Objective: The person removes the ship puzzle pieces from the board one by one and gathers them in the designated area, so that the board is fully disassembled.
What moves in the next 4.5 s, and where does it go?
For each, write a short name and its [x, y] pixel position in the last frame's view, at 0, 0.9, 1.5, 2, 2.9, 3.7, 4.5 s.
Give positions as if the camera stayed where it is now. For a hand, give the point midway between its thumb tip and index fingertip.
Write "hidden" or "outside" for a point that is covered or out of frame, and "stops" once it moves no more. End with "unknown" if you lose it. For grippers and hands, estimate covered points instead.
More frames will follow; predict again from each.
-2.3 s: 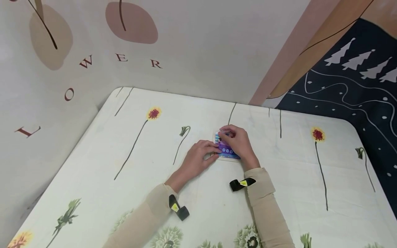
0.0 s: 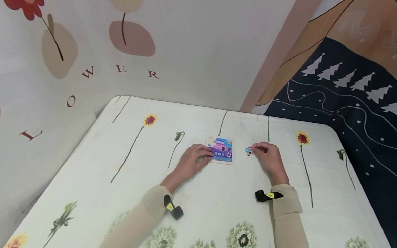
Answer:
right hand: [247, 148] [246, 146] [245, 142] [215, 140] [209, 143] [214, 139] [218, 139]

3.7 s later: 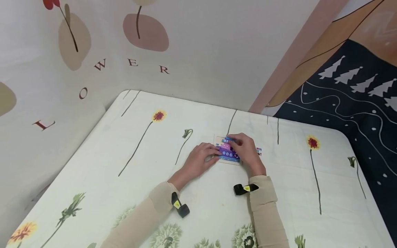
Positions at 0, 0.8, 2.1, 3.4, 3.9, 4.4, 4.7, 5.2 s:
blue puzzle piece with cabin windows: [226, 140] [228, 140] [273, 153] stops
right hand: [223, 139] [227, 139] [273, 150] [273, 150] [272, 146] [244, 141] [231, 141] [229, 145]

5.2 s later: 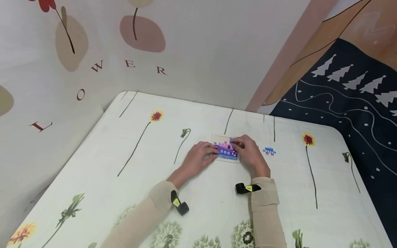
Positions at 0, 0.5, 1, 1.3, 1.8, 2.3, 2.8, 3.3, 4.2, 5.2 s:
light blue sky corner puzzle piece: [234, 142] [235, 142] [235, 141] [235, 140] [249, 141] [275, 146] [285, 153] stops
right hand: [226, 143] [227, 142] [231, 140] [232, 138] [247, 139] [274, 143] [284, 150] [284, 149] [285, 150] [254, 135]

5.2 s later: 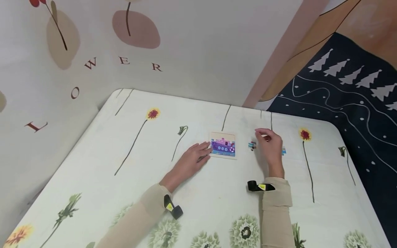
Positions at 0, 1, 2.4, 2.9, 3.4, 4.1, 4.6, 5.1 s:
purple ship bow puzzle piece: [215, 144] [215, 143] [215, 143] [216, 142] [218, 142] [253, 156] stops
right hand: [252, 132] [210, 139] [212, 140] [213, 139] [216, 139] [250, 154] stops

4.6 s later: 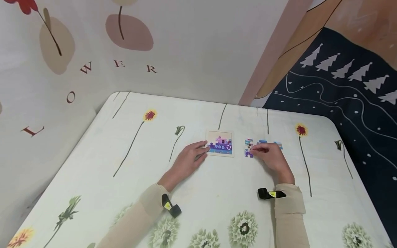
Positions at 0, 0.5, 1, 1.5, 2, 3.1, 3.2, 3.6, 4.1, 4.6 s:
pink ship cabin puzzle piece: [220, 141] [220, 141] [220, 141] [220, 141] [220, 141] [220, 139] [221, 139] [219, 138] [219, 139] [227, 136]
right hand: [246, 151] [245, 151] [246, 151] [243, 145] [221, 138] [214, 140] [214, 140] [213, 138] [215, 139] [225, 136]

